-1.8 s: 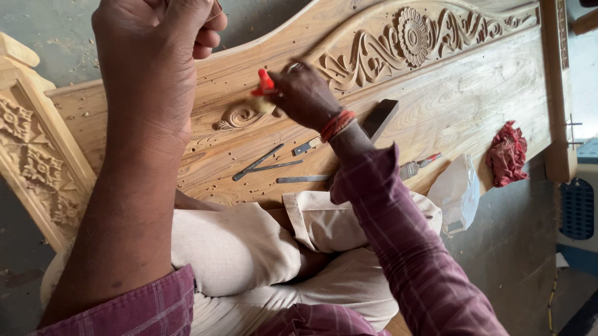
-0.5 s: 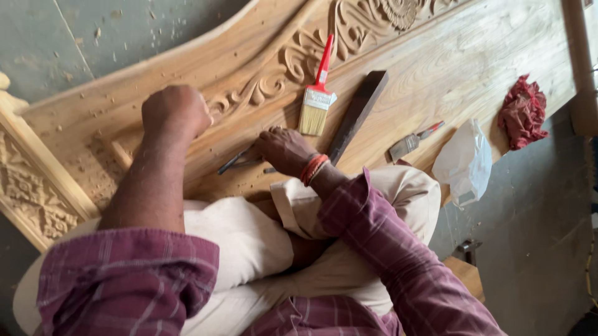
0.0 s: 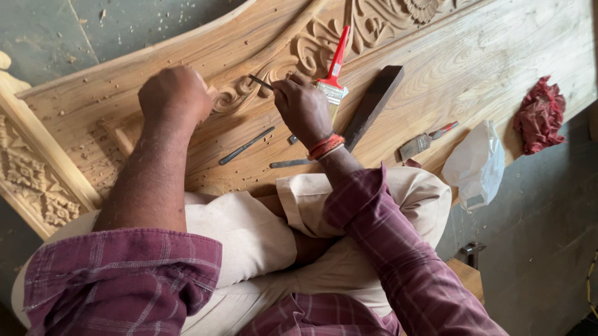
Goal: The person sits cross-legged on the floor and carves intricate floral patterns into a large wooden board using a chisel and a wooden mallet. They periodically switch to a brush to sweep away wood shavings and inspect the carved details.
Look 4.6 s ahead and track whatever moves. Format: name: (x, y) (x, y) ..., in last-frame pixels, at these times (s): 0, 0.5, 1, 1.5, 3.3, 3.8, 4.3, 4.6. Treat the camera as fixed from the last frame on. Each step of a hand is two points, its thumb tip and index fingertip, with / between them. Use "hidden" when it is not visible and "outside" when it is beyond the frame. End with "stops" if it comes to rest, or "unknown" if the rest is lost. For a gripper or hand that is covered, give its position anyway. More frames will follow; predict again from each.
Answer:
red-handled paintbrush: (332, 88) (332, 88) (332, 88) (332, 88) (172, 129) (198, 125) (312, 73) (238, 126)
thin narrow metal chisel: (264, 84) (234, 102) (243, 132) (249, 155) (259, 155) stops
small brown sandpaper piece: (212, 92) (206, 64) (211, 56) (209, 55) hidden hidden hidden hidden
left hand: (209, 102)/(190, 98) (207, 69)/(196, 76) (207, 58)/(192, 61) (200, 67)/(180, 62) unknown
right hand: (278, 90)/(279, 89) (248, 109)/(250, 108) (225, 121)/(231, 118) (274, 148)/(267, 146) (167, 141)/(158, 126) (208, 129)/(192, 122) (298, 82)/(299, 79) (238, 122)/(239, 105)

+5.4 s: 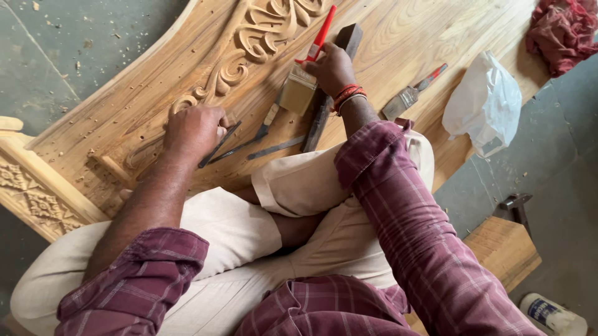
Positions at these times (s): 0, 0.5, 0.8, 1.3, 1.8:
flat wide metal chisel: (276, 147) (262, 164) (244, 146) (202, 103) (178, 116)
small brown sandpaper piece: (227, 119) (239, 126) stops
left hand: (226, 134)/(224, 128) (155, 107)/(146, 99) (147, 104)/(134, 86) (143, 103)/(131, 90) unknown
right hand: (306, 65)/(316, 53) (289, 148)/(291, 149) (284, 152)/(280, 151) (230, 102)/(235, 99) (210, 105)/(214, 106)

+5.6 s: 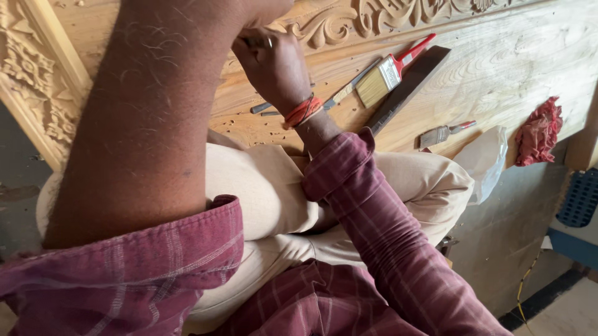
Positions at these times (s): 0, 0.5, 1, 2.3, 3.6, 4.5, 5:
flat wide metal chisel: (264, 42) (286, 37) (293, 31) (310, 13) outside outside (249, 4)
right hand: (241, 38)/(243, 38) (258, 32)/(260, 32) (293, 23)/(290, 24) (304, 12)/(306, 19) (326, 20)/(339, 13) (391, 92)/(394, 71) (382, 95)/(386, 73)

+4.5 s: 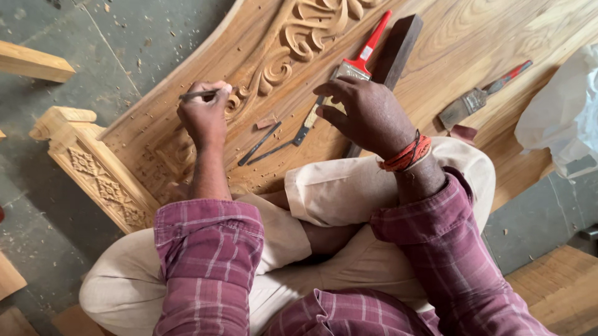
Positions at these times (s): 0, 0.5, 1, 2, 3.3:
flat wide metal chisel: (202, 94) (223, 98) (223, 106) (218, 92) (309, 143)
left hand: (223, 88)/(218, 84) (228, 87)/(225, 89) (223, 87)/(225, 91) (233, 94)/(232, 90) (289, 140)/(291, 139)
right hand: (316, 111)/(315, 91) (315, 115)/(314, 95) (313, 118)/(312, 98) (315, 120)/(315, 96) (372, 83)/(410, 56)

